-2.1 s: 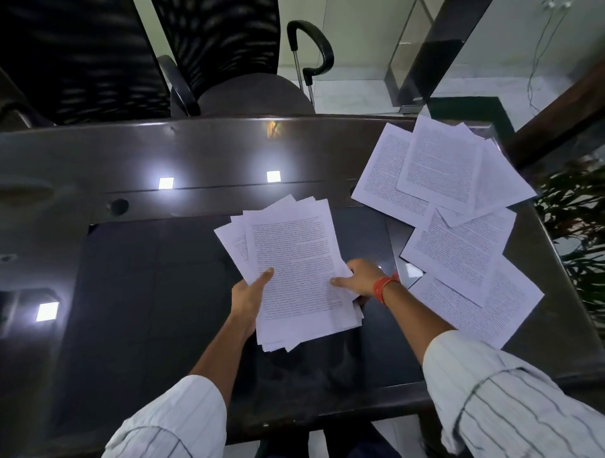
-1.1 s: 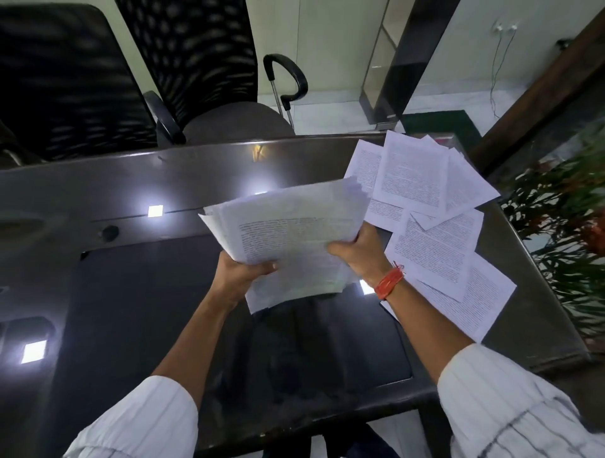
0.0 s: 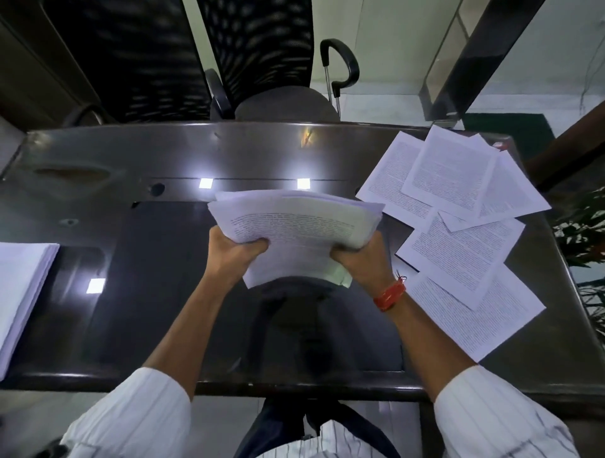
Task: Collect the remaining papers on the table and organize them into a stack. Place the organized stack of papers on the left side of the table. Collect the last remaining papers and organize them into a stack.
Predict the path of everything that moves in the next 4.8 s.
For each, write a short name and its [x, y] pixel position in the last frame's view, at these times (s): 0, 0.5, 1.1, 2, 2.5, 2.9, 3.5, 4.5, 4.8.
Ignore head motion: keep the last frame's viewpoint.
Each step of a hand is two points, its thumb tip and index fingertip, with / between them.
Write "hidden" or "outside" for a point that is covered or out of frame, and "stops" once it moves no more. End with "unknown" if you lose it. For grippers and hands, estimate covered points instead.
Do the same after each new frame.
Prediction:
bundle of printed papers: [297, 236] [252, 235] [82, 293] outside outside hidden hidden hidden hidden
printed paper sheet: [461, 253] [461, 253] [461, 253] [461, 253] [461, 253] [461, 253] [458, 245] [443, 296] [432, 300]
printed paper sheet: [482, 312] [482, 312] [482, 312] [482, 312] [482, 312] [482, 312] [482, 312] [482, 312] [469, 303]
left hand: [269, 244]/[269, 225] [245, 263]/[241, 250] [106, 303]/[104, 286] outside [24, 221]/[42, 205] [283, 216]/[293, 194] [414, 246]/[404, 230] [456, 299]/[432, 252] [436, 311]/[432, 258]
right hand: [332, 251]/[334, 234] [307, 259]/[308, 243] [169, 288]/[172, 276] outside/[1, 312] [71, 229]/[96, 219] [364, 232]/[395, 224] [459, 274]/[477, 280] [436, 332]/[455, 332] [429, 326]/[486, 353]

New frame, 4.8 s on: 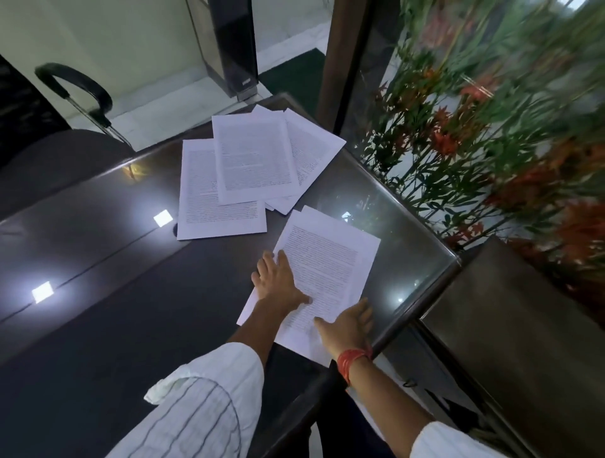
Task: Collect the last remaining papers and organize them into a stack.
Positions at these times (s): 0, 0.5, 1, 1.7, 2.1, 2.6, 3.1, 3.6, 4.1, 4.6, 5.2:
printed paper sheet: [310, 281] [323, 285] [274, 206] [266, 187] [234, 199] [236, 180] [282, 186] [275, 196] [222, 203] [75, 304] [55, 392]
printed paper sheet: [210, 194] [210, 194] [210, 194] [210, 194] [190, 159] hidden hidden hidden hidden hidden hidden
left hand: [313, 297]/[282, 251] [312, 283]/[284, 266] [240, 193]/[240, 189] [254, 169]/[229, 165] [217, 188]/[201, 191] [211, 167]/[207, 165] [259, 165]/[241, 147] [255, 174]/[243, 175] [188, 233]/[186, 223] outside outside
right hand: [313, 319]/[366, 304] [324, 297]/[329, 284] [287, 203]/[293, 189] [274, 170]/[292, 159] [254, 194]/[262, 178] [252, 184]/[266, 163] [290, 186]/[314, 181] [284, 195]/[306, 178] [245, 195]/[248, 182] [80, 363]/[66, 353] outside

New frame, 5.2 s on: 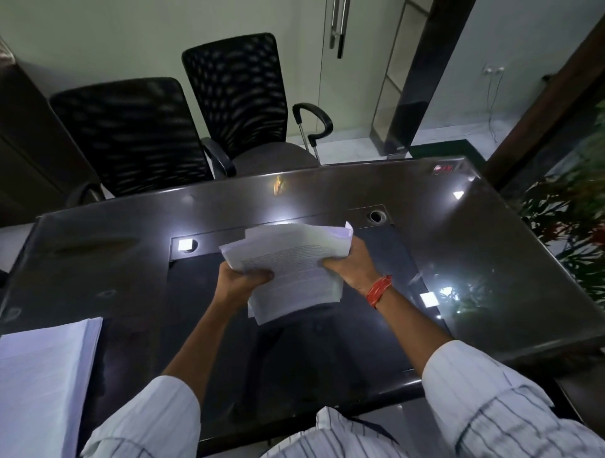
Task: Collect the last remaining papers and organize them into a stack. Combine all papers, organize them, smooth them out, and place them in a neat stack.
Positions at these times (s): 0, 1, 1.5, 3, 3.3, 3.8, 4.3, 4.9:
printed paper sheet: [291, 270] [302, 281] [306, 289] outside [16, 414] [29, 417] [27, 350] [248, 248]
left hand: [273, 276]/[261, 258] [281, 283]/[271, 268] [285, 299]/[280, 284] outside outside outside outside [226, 268]/[213, 252]
right hand: [323, 266]/[322, 242] [332, 272]/[334, 251] [339, 286]/[338, 282] [38, 393]/[61, 369] [44, 393]/[86, 366] [45, 399]/[91, 374] [68, 343]/[80, 329] [275, 246]/[286, 234]

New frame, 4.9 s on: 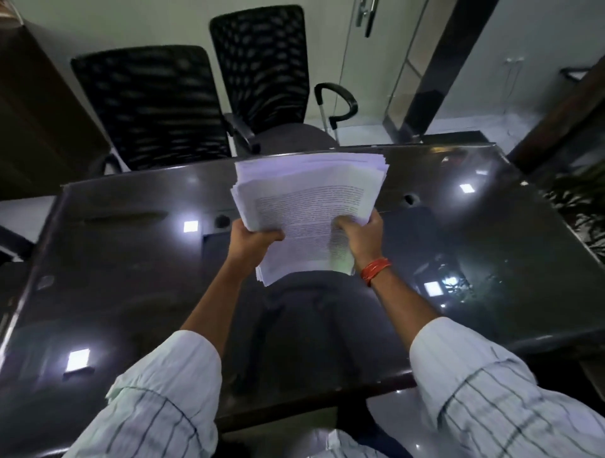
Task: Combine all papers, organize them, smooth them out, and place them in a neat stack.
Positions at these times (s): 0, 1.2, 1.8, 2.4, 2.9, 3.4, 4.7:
printed paper sheet: [308, 219] [377, 234] [369, 236] [360, 236] [354, 253] stops
left hand: [286, 239]/[276, 222] [352, 248]/[347, 236] [344, 255]/[332, 259] [334, 256]/[324, 266] [332, 257]/[329, 256] [333, 277]/[309, 268] [377, 312]/[364, 274]
right hand: [335, 219]/[345, 207] [405, 238]/[406, 222] [396, 248]/[396, 238] [388, 247]/[386, 234] [380, 242]/[383, 240] [390, 267]/[393, 269] [311, 227]/[312, 215]

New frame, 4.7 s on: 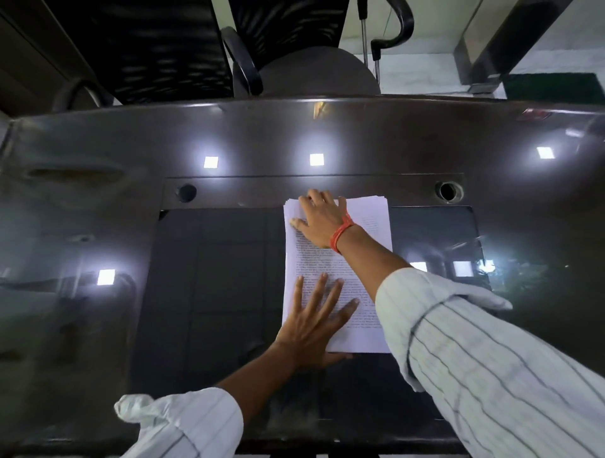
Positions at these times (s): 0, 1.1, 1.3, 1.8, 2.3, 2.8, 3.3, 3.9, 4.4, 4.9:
left hand: [354, 354]/[352, 296] [338, 240]/[316, 210] [331, 238]/[306, 213] [330, 223]/[318, 200] [326, 216]/[314, 194] [330, 231]/[322, 204] [324, 228]/[314, 204] [309, 328]/[283, 307] [314, 264]/[302, 229] [324, 236]/[313, 210]
right hand: [295, 218]/[302, 198] [333, 225]/[344, 204] [335, 229]/[344, 203] [331, 232]/[341, 207] [330, 232]/[343, 204] [339, 233]/[362, 206] [348, 293]/[376, 262] [365, 311]/[397, 288] [348, 265]/[365, 234] [338, 235]/[364, 208]

